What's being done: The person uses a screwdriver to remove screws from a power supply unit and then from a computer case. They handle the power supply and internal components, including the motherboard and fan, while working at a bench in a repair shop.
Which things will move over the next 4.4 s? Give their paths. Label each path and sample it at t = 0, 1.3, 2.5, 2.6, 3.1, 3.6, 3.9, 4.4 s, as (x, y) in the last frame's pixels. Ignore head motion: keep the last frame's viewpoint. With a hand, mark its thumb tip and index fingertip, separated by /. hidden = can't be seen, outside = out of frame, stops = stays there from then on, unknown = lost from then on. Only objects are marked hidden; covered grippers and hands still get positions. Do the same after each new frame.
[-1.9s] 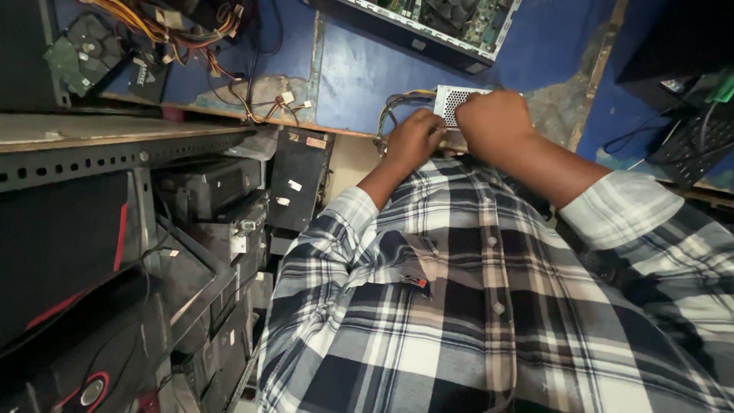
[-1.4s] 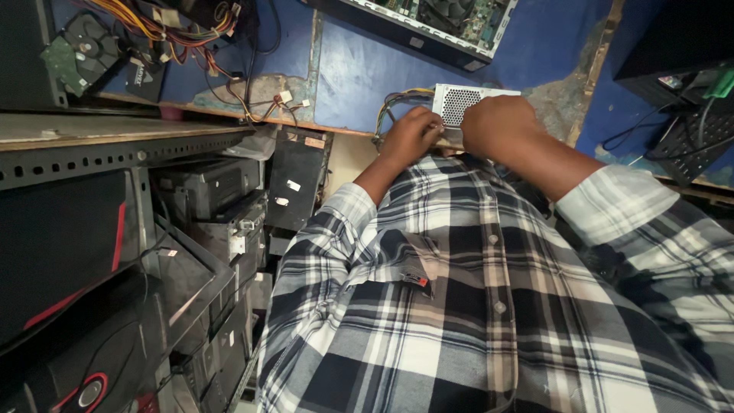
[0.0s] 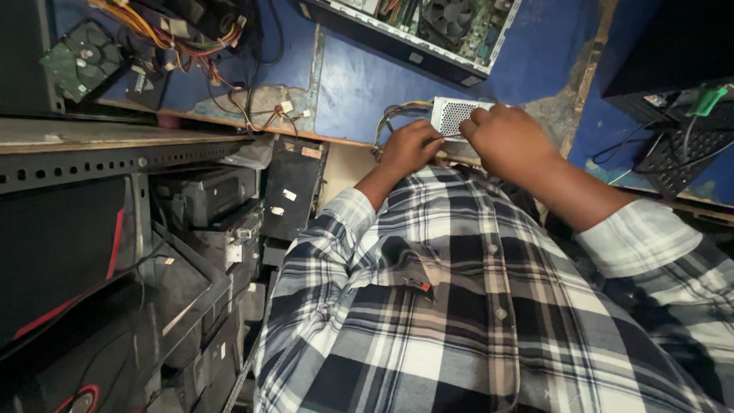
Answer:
silver power supply unit: (470, 117) (471, 120) (471, 104) (492, 103) (502, 110) (489, 117) (475, 119) (462, 119)
left hand: (442, 143)/(440, 138) (439, 145)/(439, 135) (453, 138)/(461, 130) (456, 143)/(464, 137) (466, 140)/(476, 127) (455, 148)/(465, 135) (436, 151)/(441, 114) (427, 145)/(428, 109)
right hand: (484, 144)/(470, 132) (469, 137)/(495, 126) (456, 133)/(492, 133) (471, 150)/(484, 120) (485, 131)/(494, 128) (478, 151)/(482, 145) (457, 170)/(472, 156) (462, 158)/(469, 142)

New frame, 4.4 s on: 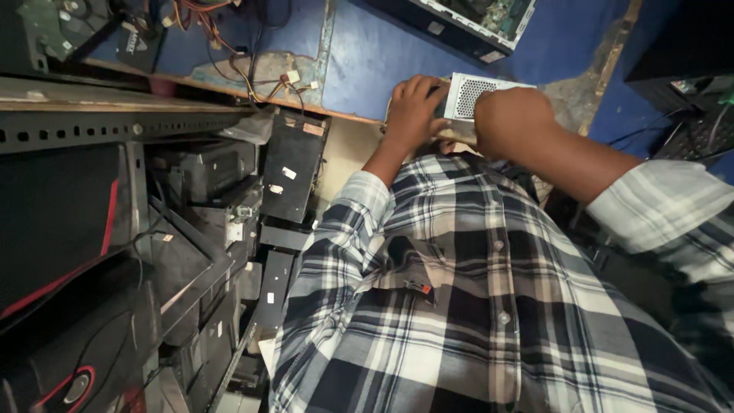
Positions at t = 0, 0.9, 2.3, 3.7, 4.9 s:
silver power supply unit: (487, 96) (492, 99) (490, 98) (490, 98) (498, 107)
green-handled screwdriver: hidden (459, 134) (473, 128) (470, 126) (577, 185)
left hand: (446, 124)/(451, 84) (444, 122)/(448, 84) (443, 119)/(447, 82) (445, 117)/(446, 79) (512, 126)/(507, 81)
right hand: (488, 139)/(495, 121) (482, 138)/(490, 133) (502, 133)/(506, 128) (497, 123)/(503, 121) (570, 199)/(570, 202)

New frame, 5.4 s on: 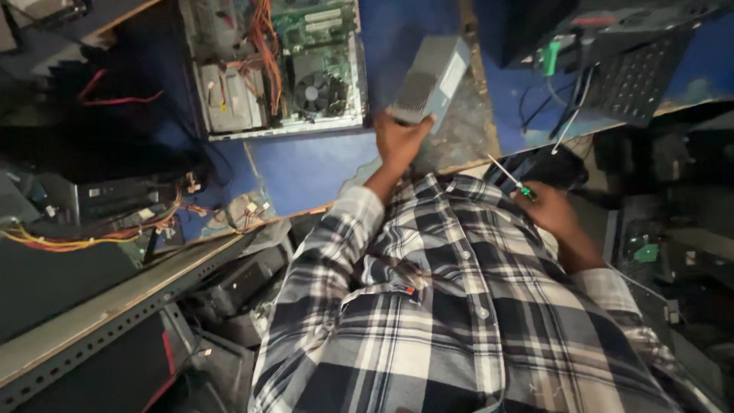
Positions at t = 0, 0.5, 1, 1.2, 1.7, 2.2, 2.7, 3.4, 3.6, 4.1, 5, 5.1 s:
silver power supply unit: (430, 80) outside (485, 12) stops
green-handled screwdriver: (515, 181) (549, 179) (523, 162) (480, 152) (390, 156) (375, 170) (364, 173) (344, 145) (345, 142) stops
open desktop computer case: (275, 57) (275, 57) (275, 57) (275, 57) (281, 63) (295, 80) (298, 96) (302, 92) stops
left hand: (435, 119)/(410, 113) (512, 30)/(483, 33) (471, 78)/(451, 46) (379, 112)/(348, 94) (344, 142)/(338, 122) (337, 192)/(334, 170) (324, 223)/(311, 206) (322, 197)/(297, 190) (318, 196)/(294, 188) (316, 194)/(302, 189) (304, 185)/(307, 200) (304, 184)/(305, 199)
right hand: (514, 196)/(522, 198) (544, 198)/(548, 197) (525, 180)/(531, 178) (478, 169)/(499, 172) (389, 174)/(406, 178) (376, 186)/(387, 182) (364, 183)/(360, 164) (352, 159)/(355, 142) (353, 156)/(357, 139) (352, 155)/(357, 136) stops

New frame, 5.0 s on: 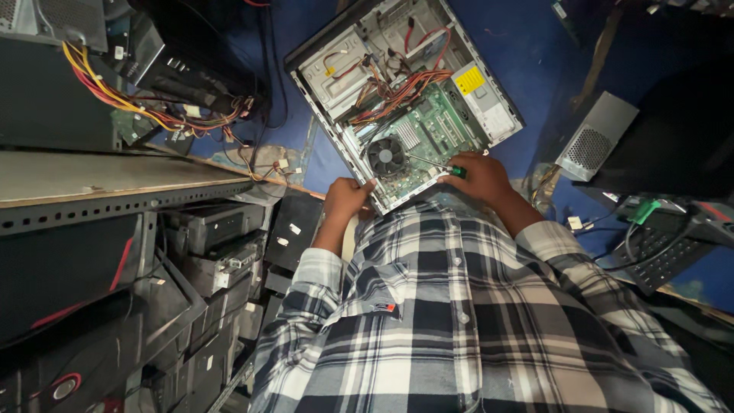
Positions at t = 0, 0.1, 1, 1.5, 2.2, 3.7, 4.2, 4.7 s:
green-handled screwdriver: (440, 166) (440, 167) (442, 167) (443, 170) (465, 166) (512, 208) (474, 233) (474, 226)
open desktop computer case: (404, 99) (404, 99) (404, 101) (406, 102) (417, 113) (419, 137) stops
left hand: (375, 182)/(364, 196) (375, 182)/(362, 194) (373, 184)/(357, 197) (354, 187)/(354, 159) (382, 210)/(379, 184) (410, 206)/(414, 199) (421, 210)/(431, 190) (420, 209)/(428, 191)
right hand: (439, 182)/(451, 168) (439, 182)/(450, 167) (439, 183)/(450, 168) (441, 185)/(450, 169) (466, 186)/(470, 167) (508, 216)/(519, 211) (475, 239)/(479, 235) (474, 234)/(481, 228)

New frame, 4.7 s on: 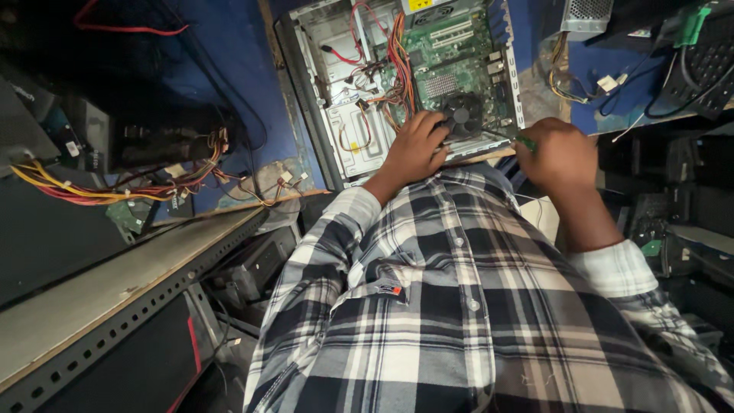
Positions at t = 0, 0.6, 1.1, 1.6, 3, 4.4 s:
green-handled screwdriver: (514, 139) (513, 137) (510, 121) hidden hidden hidden
left hand: (446, 150)/(446, 129) (447, 149)/(450, 129) (455, 148)/(458, 128) (505, 141)/(509, 126) (510, 138)/(509, 115) (469, 148)/(460, 128)
right hand: (517, 147)/(521, 137) (518, 146)/(518, 136) (508, 133)/(511, 108) (524, 138)/(512, 129) (531, 149)/(521, 130) (503, 135)/(511, 133)

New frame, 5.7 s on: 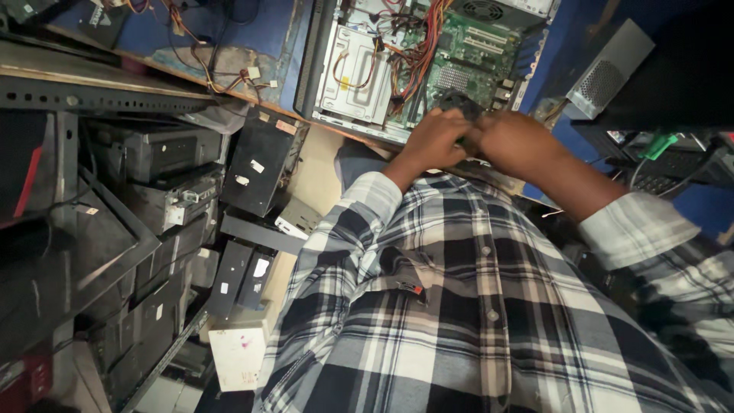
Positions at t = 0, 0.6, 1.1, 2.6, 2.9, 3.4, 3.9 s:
left hand: (463, 151)/(469, 138) (469, 153)/(475, 134) (471, 148)/(478, 134) (479, 147)/(479, 133) (479, 151)/(494, 132) (493, 147)/(495, 122) (486, 149)/(490, 137)
right hand: (477, 153)/(471, 140) (485, 148)/(490, 142) (478, 153)/(496, 140) (495, 152)/(507, 141) (506, 157)/(500, 140) (504, 149)/(509, 137) (509, 156)/(524, 149)

